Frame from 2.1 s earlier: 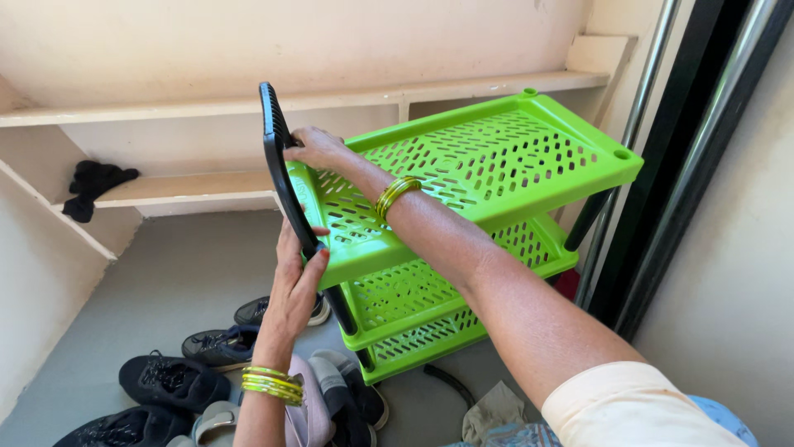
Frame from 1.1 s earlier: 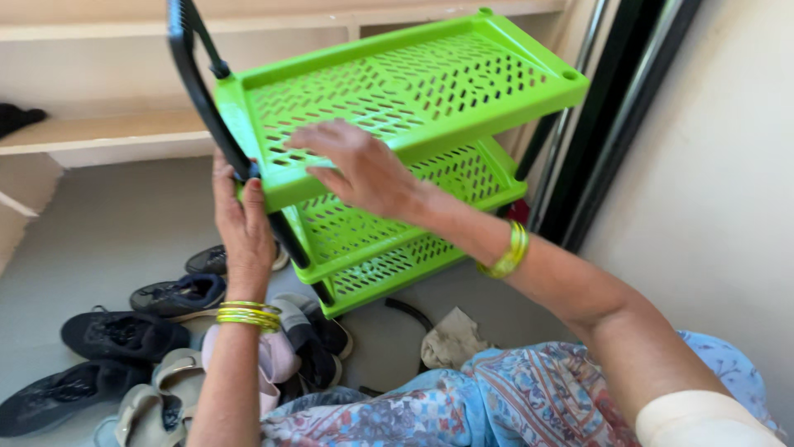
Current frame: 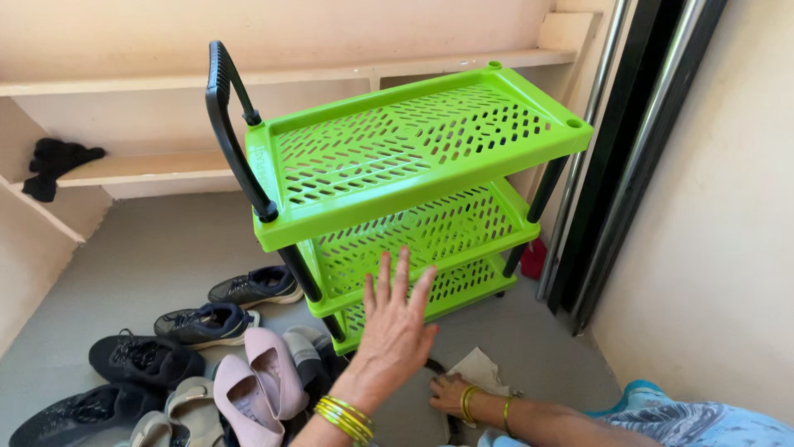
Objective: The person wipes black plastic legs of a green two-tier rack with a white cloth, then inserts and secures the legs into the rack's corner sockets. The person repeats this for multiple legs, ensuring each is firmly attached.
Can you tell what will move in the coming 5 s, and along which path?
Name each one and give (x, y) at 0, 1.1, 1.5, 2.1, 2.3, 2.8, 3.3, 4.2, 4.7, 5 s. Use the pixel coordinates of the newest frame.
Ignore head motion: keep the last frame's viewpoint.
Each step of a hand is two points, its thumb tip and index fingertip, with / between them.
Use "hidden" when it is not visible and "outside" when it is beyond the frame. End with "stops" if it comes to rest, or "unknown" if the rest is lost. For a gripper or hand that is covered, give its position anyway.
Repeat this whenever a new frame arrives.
black U-shaped plastic handle: (439, 372) (460, 378) (505, 332) (517, 325) (480, 261) (451, 235) (453, 250) (530, 285) (520, 296) (488, 274)
white cloth: (478, 374) (477, 375) (522, 337) (519, 319) (513, 324) (488, 306) (449, 353) (475, 350) (503, 311) (508, 326)
left hand: (432, 328)/(431, 266) (426, 333)/(423, 298) (453, 308)/(440, 315) (447, 301)/(437, 305) (398, 273)/(407, 289) (385, 265)/(402, 270) (410, 276)/(421, 267) (438, 285)/(451, 284) (436, 298)/(449, 298) (404, 279)/(423, 285)
right hand: (441, 406)/(437, 397) (473, 377)/(465, 359) (506, 308)/(497, 289) (501, 308)/(498, 271) (515, 289)/(518, 269) (512, 271)/(506, 265) (440, 333)/(435, 308) (460, 321)/(460, 298) (501, 282)/(498, 254) (496, 283)/(495, 265)

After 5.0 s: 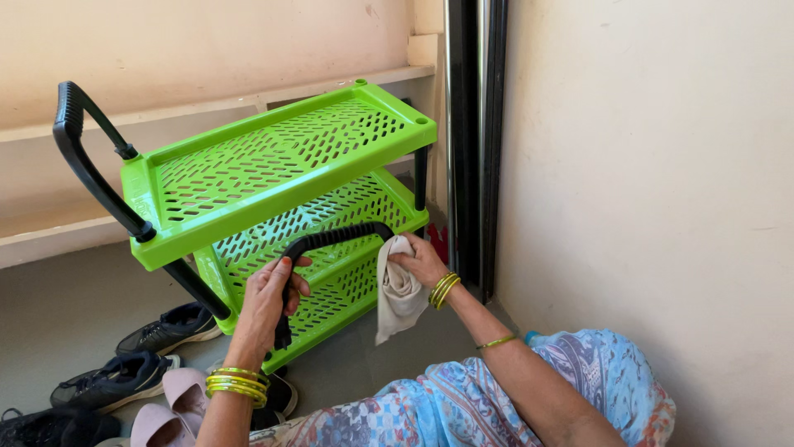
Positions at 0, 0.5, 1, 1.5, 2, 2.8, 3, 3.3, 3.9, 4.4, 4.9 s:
black U-shaped plastic handle: (337, 235) (332, 232) (351, 245) (311, 227) (331, 282) (349, 330) (352, 343) (347, 340) (342, 347) (348, 335) (342, 325)
white cloth: (397, 291) (386, 289) (395, 288) (400, 302) (416, 294) (353, 287) (377, 282) (354, 289) (356, 304) (387, 270) (353, 304)
left hand: (287, 258)/(309, 263) (279, 255)/(299, 260) (293, 261)/(313, 272) (245, 248)/(260, 252) (261, 261)/(263, 263) (337, 270)/(349, 262) (352, 282)/(352, 267) (334, 270)/(347, 262) (337, 273)/(346, 266) (342, 272)/(348, 259) (330, 261)/(330, 245)
right hand: (388, 258)/(387, 244) (393, 254)/(385, 253) (394, 247)/(388, 250) (393, 274)/(389, 265) (410, 287)/(399, 274) (348, 287)/(352, 277) (365, 261)/(373, 253) (346, 287)/(354, 280) (344, 294)/(352, 282) (395, 240)/(393, 232) (334, 315)/(334, 303)

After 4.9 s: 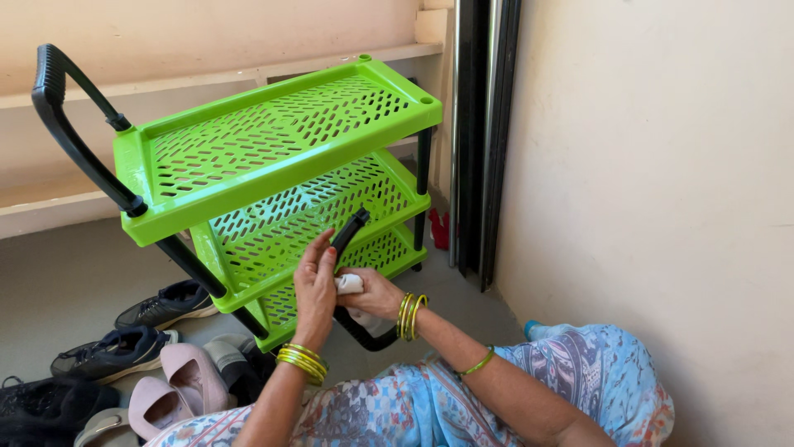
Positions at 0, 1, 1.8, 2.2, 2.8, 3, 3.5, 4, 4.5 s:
black U-shaped plastic handle: (342, 314) (277, 273) (364, 227) (344, 199) (296, 170) (294, 170) (267, 173) (361, 238) (376, 329)
white cloth: (354, 293) (380, 277) (372, 300) (366, 294) (402, 223) (370, 278) (391, 256) (388, 242) (413, 325)
left hand: (331, 249)/(331, 232) (266, 247)/(289, 249) (359, 254)/(364, 241) (338, 228)/(340, 215) (290, 202)/(297, 193) (283, 203)/(292, 195) (264, 204)/(273, 196) (357, 248)/(363, 248) (368, 334)/(366, 322)
right hand: (334, 304)/(335, 292) (397, 257)/(401, 241) (351, 300)/(350, 286) (354, 295)/(355, 277) (394, 221)/(392, 214) (366, 269)/(362, 260) (380, 247)/(379, 237) (397, 245)/(374, 221) (415, 326)/(396, 301)

